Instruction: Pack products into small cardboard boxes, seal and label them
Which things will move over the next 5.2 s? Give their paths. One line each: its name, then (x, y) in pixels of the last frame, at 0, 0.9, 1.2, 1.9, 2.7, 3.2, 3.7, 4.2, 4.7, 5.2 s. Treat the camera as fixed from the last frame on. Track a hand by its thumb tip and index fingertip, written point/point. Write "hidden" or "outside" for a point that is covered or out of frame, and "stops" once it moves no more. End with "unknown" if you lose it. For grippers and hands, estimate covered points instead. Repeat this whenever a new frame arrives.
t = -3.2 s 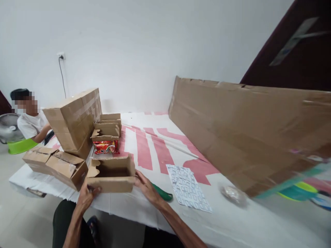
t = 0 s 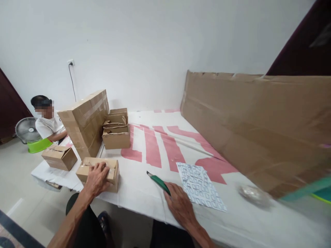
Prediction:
small cardboard box: (98, 174) (121, 184) (127, 188) (135, 187) (136, 185) (139, 184) (138, 175) (141, 181) (135, 182) (141, 180)
green utility knife: (160, 183) (162, 186) (163, 188) (170, 191) (170, 191) (170, 191) (170, 191) hidden hidden hidden
left hand: (108, 183)/(109, 169) (109, 193)/(102, 167) (111, 208)/(103, 175) (120, 211)/(106, 175) (133, 205)/(121, 175) (134, 201)/(120, 174) (131, 193)/(118, 171) (138, 201)/(122, 171) (132, 200)/(121, 171) (135, 196)/(122, 169)
right hand: (166, 191)/(162, 183) (168, 193)/(164, 186) (167, 195)/(164, 187) (166, 184)/(161, 177) (123, 191)/(122, 192) (122, 187)/(123, 188) (117, 184)/(120, 187) (125, 187)/(120, 184) (127, 170)/(129, 179) (128, 185)/(125, 184)

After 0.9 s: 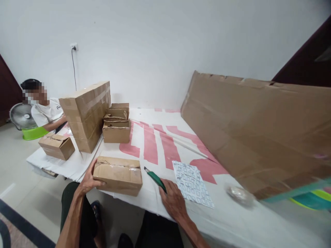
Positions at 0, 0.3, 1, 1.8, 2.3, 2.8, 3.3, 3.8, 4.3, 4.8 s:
small cardboard box: (118, 176) (123, 180) (131, 180) (133, 177) (137, 177) (138, 168) (139, 174) (134, 175) (139, 173) (139, 174)
green utility knife: (156, 180) (157, 181) (164, 185) (164, 185) (164, 185) (164, 185) hidden hidden hidden hidden
left hand: (106, 184)/(99, 158) (108, 197)/(100, 166) (115, 200)/(105, 167) (130, 196)/(120, 167) (131, 192)/(119, 165) (128, 184)/(118, 163) (136, 193)/(122, 163) (129, 191)/(120, 163) (133, 188)/(122, 161) (133, 191)/(123, 162)
right hand: (161, 187)/(158, 180) (160, 188)/(158, 181) (162, 179)/(158, 172) (122, 183)/(121, 184) (121, 179)/(121, 180) (116, 175)/(118, 178) (123, 178)/(118, 175) (129, 162)/(130, 171) (127, 177)/(125, 175) (123, 173)/(119, 173)

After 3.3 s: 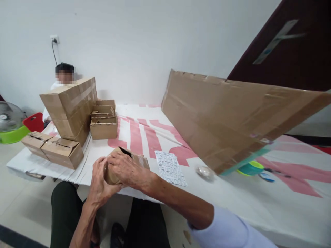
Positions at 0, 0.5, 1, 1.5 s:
right hand: (112, 172)/(107, 170) (115, 156)/(117, 164) (115, 171)/(112, 169) (111, 167)/(108, 168)

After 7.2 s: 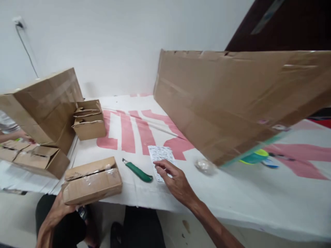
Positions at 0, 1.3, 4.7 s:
left hand: (80, 194)/(77, 180) (68, 192)/(74, 178) (78, 180)/(68, 165)
right hand: (157, 166)/(152, 165) (120, 189)/(117, 187) (207, 159)/(205, 153)

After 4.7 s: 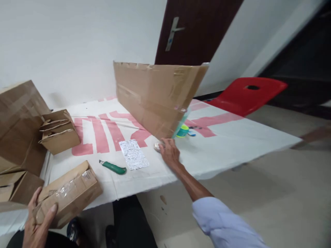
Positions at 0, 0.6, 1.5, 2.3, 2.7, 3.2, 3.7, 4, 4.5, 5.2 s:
small cardboard box: (68, 195) (70, 197) (76, 207) (73, 194) (72, 196) (74, 195) (72, 197) (75, 195) (73, 201) (67, 203)
green utility knife: (113, 167) (113, 167) (113, 167) (110, 174) hidden hidden hidden (107, 187) stops
pack of wet wipes: (71, 201) (71, 201) (71, 201) (71, 201) (71, 201) (71, 201) (71, 203) (70, 203) (49, 188) (30, 176)
left hand: (53, 201)/(40, 190) (52, 205)/(40, 192) (52, 230)/(57, 218) (60, 228)/(43, 193) (61, 231)/(43, 194) (62, 230)/(42, 194) (61, 234)/(42, 195) (62, 233)/(43, 196) (56, 221)/(35, 187) (32, 179)/(33, 166)
right hand: (159, 145)/(158, 141) (158, 147)/(156, 147) (154, 151)/(152, 146) (107, 178)/(102, 175) (90, 185)/(84, 187) (91, 180)/(97, 181) (91, 195)/(85, 189) (90, 198)/(81, 191) (77, 174)/(68, 162) (57, 159)/(56, 151)

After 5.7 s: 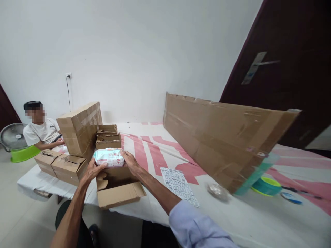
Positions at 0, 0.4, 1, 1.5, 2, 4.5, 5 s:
small cardboard box: (119, 186) (119, 186) (119, 186) (119, 186) (124, 185) (109, 161) (110, 145)
pack of wet wipes: (109, 158) (108, 149) (110, 140) (109, 141) (104, 143) hidden hidden
left hand: (107, 163)/(102, 159) (106, 155)/(102, 148) (105, 149)/(103, 142) (103, 145)/(97, 141) (101, 146)/(96, 141) (115, 175)/(114, 179) (114, 155)/(113, 160)
right hand: (120, 150)/(115, 154) (119, 146)/(116, 146) (126, 138)/(119, 138) (127, 148)/(126, 135) (136, 170)/(132, 166) (132, 195)/(127, 186) (133, 197)/(129, 189)

